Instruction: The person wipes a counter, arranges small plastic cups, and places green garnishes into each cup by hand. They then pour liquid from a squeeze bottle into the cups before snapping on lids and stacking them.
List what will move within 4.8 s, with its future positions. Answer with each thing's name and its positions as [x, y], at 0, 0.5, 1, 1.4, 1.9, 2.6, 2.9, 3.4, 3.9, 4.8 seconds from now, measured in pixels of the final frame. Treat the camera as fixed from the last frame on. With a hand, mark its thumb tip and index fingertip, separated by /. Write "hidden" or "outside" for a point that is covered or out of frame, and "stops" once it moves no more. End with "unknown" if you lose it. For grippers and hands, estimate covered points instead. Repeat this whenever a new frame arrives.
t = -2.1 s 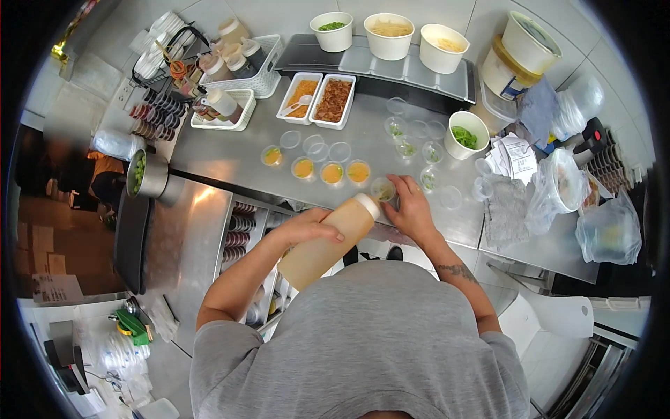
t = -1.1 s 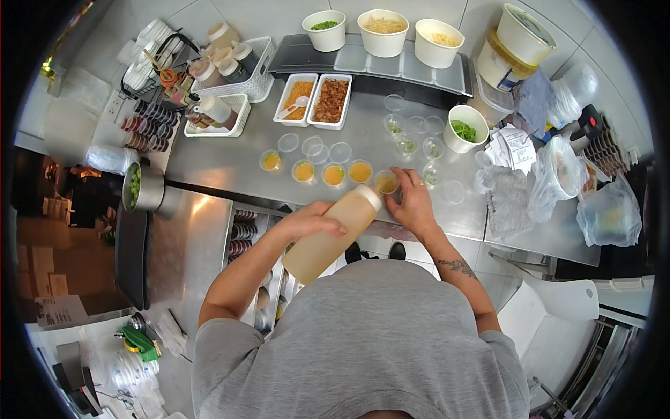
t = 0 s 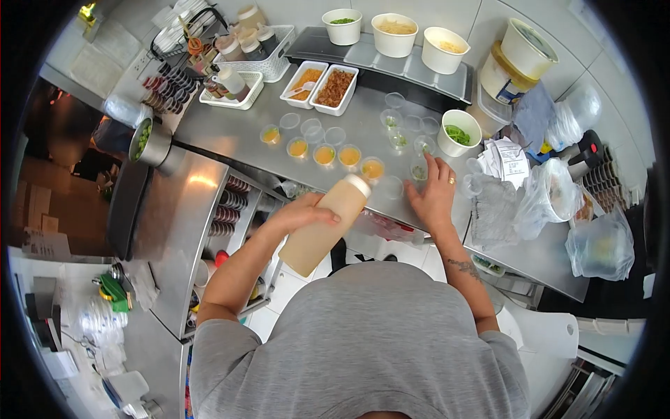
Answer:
large squeeze bottle of yellow sauce: [325, 226] [330, 232] [330, 226] [321, 234] [308, 234] [305, 232] [303, 232] [301, 231] [306, 230] [329, 214]
small clear cup with hinged lid: [419, 171] [423, 170] [399, 170] [375, 172] [365, 171] [361, 170] [359, 169] [360, 170] [366, 169] [397, 170]
left hand: [335, 219]/[341, 212] [342, 224]/[343, 214] [338, 224]/[343, 206] [331, 233]/[339, 213] [320, 227]/[329, 214] [318, 226]/[325, 216] [317, 225]/[325, 215] [315, 224]/[324, 215] [319, 224]/[328, 213] [330, 227]/[341, 193]
right hand: [411, 184]/[428, 155] [418, 185]/[434, 162] [400, 185]/[409, 159] [380, 186]/[383, 160] [371, 186]/[373, 159] [366, 186]/[369, 160] [365, 185]/[368, 159] [365, 186]/[369, 160] [369, 185]/[375, 159] [397, 187]/[408, 161]

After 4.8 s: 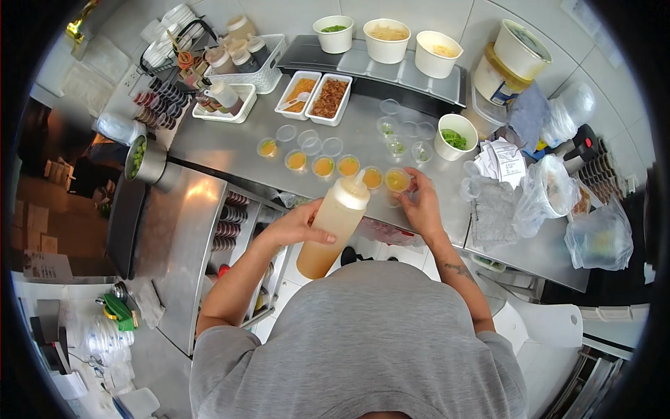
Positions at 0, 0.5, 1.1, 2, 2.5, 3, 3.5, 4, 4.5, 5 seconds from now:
large squeeze bottle of yellow sauce: [332, 227] [335, 222] [329, 220] [324, 229] [320, 232] [320, 234] [319, 235] [319, 229] [310, 223] [305, 217]
small clear cup with hinged lid: [397, 180] [422, 185] stops
small clear cup with hinged lid: [397, 148] [397, 148] [394, 146] [388, 172] [383, 174] [382, 174] [379, 172] [369, 167] [369, 148] [362, 144]
left hand: [335, 241]/[343, 205] [337, 236]/[343, 202] [334, 225]/[341, 198] [337, 221]/[345, 213] [333, 224]/[341, 216] unknown
right hand: [397, 196]/[407, 169] [422, 200]/[438, 173] [390, 153]/[402, 131] [386, 188]/[391, 155] [383, 190]/[388, 156] [381, 191]/[387, 156] [378, 189]/[384, 155] [367, 183]/[372, 150] [369, 160]/[371, 130] [375, 148]/[374, 121]

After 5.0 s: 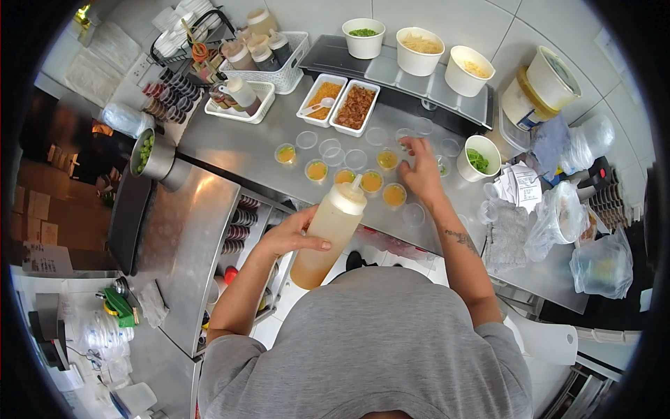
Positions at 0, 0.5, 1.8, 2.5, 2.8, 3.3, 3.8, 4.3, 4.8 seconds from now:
large squeeze bottle of yellow sauce: [329, 236] [332, 234] [344, 255] [343, 257] [341, 257] [342, 257] [347, 249] [345, 244] [352, 244]
small clear cup with hinged lid: [405, 138] [414, 139] [408, 202] [406, 202] [405, 202] [402, 202] [415, 166] [416, 154] [416, 154]
left hand: [331, 248]/[339, 211] [334, 245]/[344, 211] [361, 253]/[364, 237] [361, 252]/[365, 238] [358, 253]/[363, 239] [356, 255]/[360, 238] [348, 263]/[357, 226] [344, 260]/[352, 218] [352, 255]/[366, 219]
right hand: [401, 165]/[402, 138] [418, 146]/[419, 139] [408, 215]/[417, 190] [406, 216]/[414, 190] [405, 216]/[414, 191] [402, 216]/[411, 192] [414, 177]/[425, 160] [419, 168]/[432, 142] [431, 175]/[447, 160]

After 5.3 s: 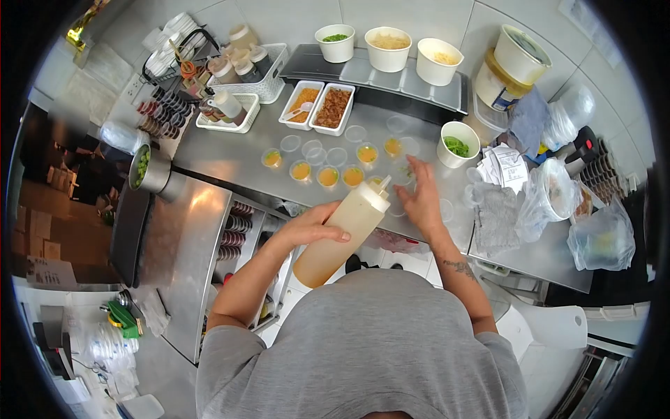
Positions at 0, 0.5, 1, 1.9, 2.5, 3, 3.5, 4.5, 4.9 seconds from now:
large squeeze bottle of yellow sauce: [340, 235] [327, 246] [324, 248] [339, 263] [354, 267] [333, 239] [335, 213] [270, 217] [264, 217]
small clear cup with hinged lid: [404, 171] [383, 190] [381, 190] [390, 195] [398, 195] [400, 178] [418, 162] stops
left hand: [348, 237]/[357, 211] [341, 234]/[349, 228] [338, 238]/[346, 232] [352, 254]/[358, 242] [366, 261]/[367, 244] [337, 241]/[337, 212] [339, 221]/[335, 188] [269, 205]/[271, 201] [264, 204]/[270, 203]
right hand: [400, 188]/[409, 158] [386, 204]/[388, 177] [384, 204]/[387, 178] [390, 209]/[393, 181] [398, 210]/[400, 181] [401, 193]/[405, 165] [420, 172]/[423, 148] [411, 180]/[409, 153] [395, 177]/[391, 149]

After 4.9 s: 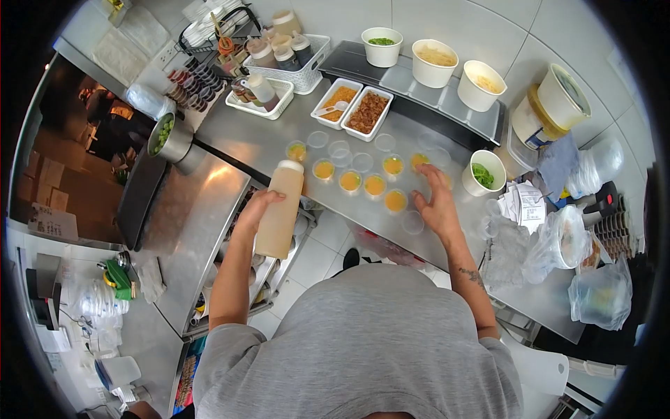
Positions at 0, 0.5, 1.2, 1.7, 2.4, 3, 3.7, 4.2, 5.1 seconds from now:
large squeeze bottle of yellow sauce: [280, 209] [277, 192] [292, 1] [307, 27] stops
small clear cup with hinged lid: [444, 216] [444, 216] [444, 216] [444, 216] [444, 216] [444, 216] [444, 218] [450, 239] [448, 245]
left hand: [282, 197]/[287, 196] [275, 183]/[278, 170] outside [307, 25]/[286, 18] [367, 110]/[362, 113] [389, 249]/[379, 236] [433, 232]/[445, 204] [448, 254]/[457, 227] [455, 244]/[448, 237]
right hand: [418, 196]/[420, 168] [405, 188]/[407, 161] [432, 206]/[442, 184] [443, 208]/[453, 187] [426, 270]/[426, 270] [443, 257]/[437, 245] [449, 258]/[444, 246] [471, 242]/[468, 239] [461, 245]/[462, 242]

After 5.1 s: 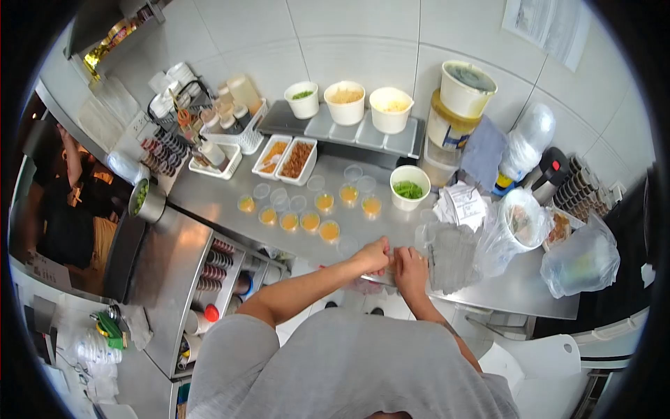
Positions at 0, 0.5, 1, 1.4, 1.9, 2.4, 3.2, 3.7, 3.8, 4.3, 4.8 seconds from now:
small clear cup with hinged lid: [330, 230] [330, 230] [331, 239] [335, 246] [334, 250] [354, 246] [395, 253] stops
small clear cup with hinged lid: [325, 202] [325, 202] [325, 202] [325, 202] [325, 202] [324, 201] [340, 241] [333, 250] stops
left hand: [393, 258]/[387, 254] [329, 242]/[337, 224] [326, 251]/[326, 231] [338, 258]/[329, 239] [336, 244]/[329, 241] [330, 203]/[310, 196] [342, 251]/[331, 230] [331, 264]/[330, 239] [329, 265]/[329, 241] [331, 265]/[319, 243] [327, 245]/[321, 244]
right hand: [398, 257]/[398, 254] [399, 248]/[401, 239] [369, 245]/[359, 243] [343, 239]/[344, 236] [338, 241]/[338, 238] [360, 237]/[361, 237] [408, 243]/[412, 242] [367, 228]/[355, 227] [351, 231]/[346, 230] [331, 241]/[331, 238] [334, 244]/[331, 239]

